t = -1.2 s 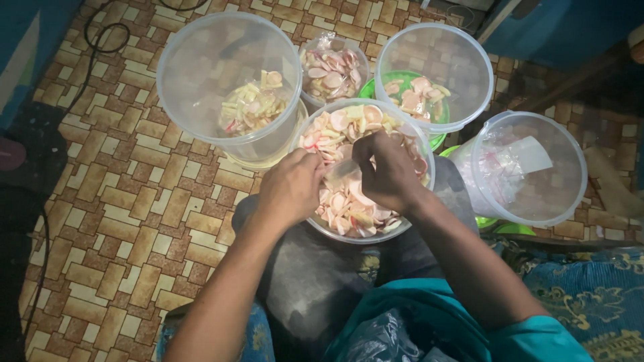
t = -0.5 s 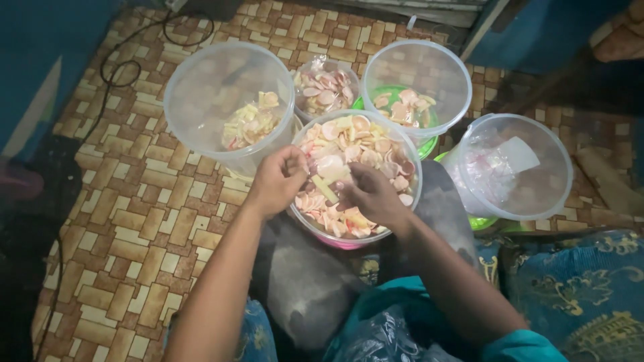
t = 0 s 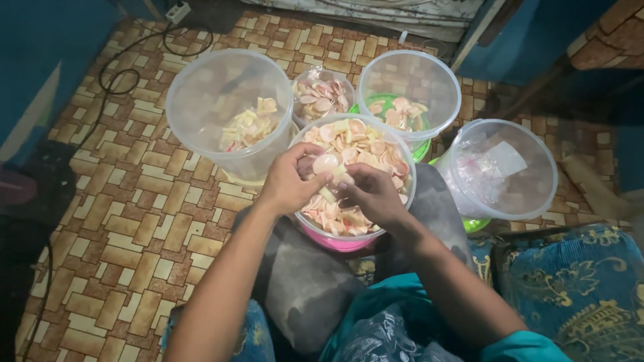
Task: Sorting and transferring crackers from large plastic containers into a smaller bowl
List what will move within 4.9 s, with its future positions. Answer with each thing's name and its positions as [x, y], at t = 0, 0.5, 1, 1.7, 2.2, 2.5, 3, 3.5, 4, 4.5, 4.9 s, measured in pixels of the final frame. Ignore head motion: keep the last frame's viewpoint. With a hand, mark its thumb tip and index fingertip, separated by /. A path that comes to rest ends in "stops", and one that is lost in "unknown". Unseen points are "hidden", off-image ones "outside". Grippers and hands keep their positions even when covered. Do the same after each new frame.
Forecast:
small clear bag of crackers: [330, 171] [330, 168] [331, 169] [330, 166] [325, 172] [311, 167] [315, 153] [290, 160] [294, 161] [402, 121] [402, 121]
left hand: [329, 176]/[324, 150] [335, 180]/[324, 148] [335, 176]/[322, 146] [327, 171]/[313, 141] [319, 159]/[314, 145] [300, 146]/[300, 142] [299, 147]/[286, 135] [278, 143]/[287, 129] [312, 148]/[307, 142] [419, 77]/[389, 61] [502, 167]/[507, 160]
right hand: [340, 186]/[339, 174] [336, 184]/[338, 177] [339, 187]/[341, 180] [339, 178]/[339, 177] [348, 172]/[337, 168] [367, 164]/[364, 151] [333, 158]/[338, 150] [377, 162]/[368, 138] [503, 153]/[495, 152] [525, 142]/[512, 136] [568, 111]/[569, 105]

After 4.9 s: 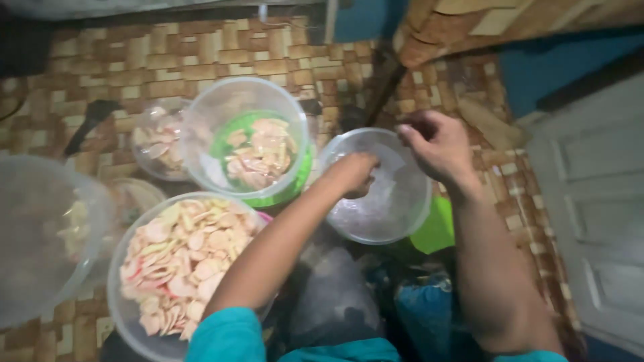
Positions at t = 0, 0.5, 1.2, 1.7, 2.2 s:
empty clear plastic bag: hidden [362, 173] [372, 170] [358, 163] [362, 158]
left hand: [373, 178]/[377, 167] [363, 191]/[370, 188] [353, 173]/[349, 169] [343, 156]/[335, 156] [352, 161]/[341, 144]
right hand: [400, 129]/[401, 118] [387, 137]/[386, 132] [399, 166]/[398, 161] [370, 179]/[366, 160] [380, 165]/[378, 170]

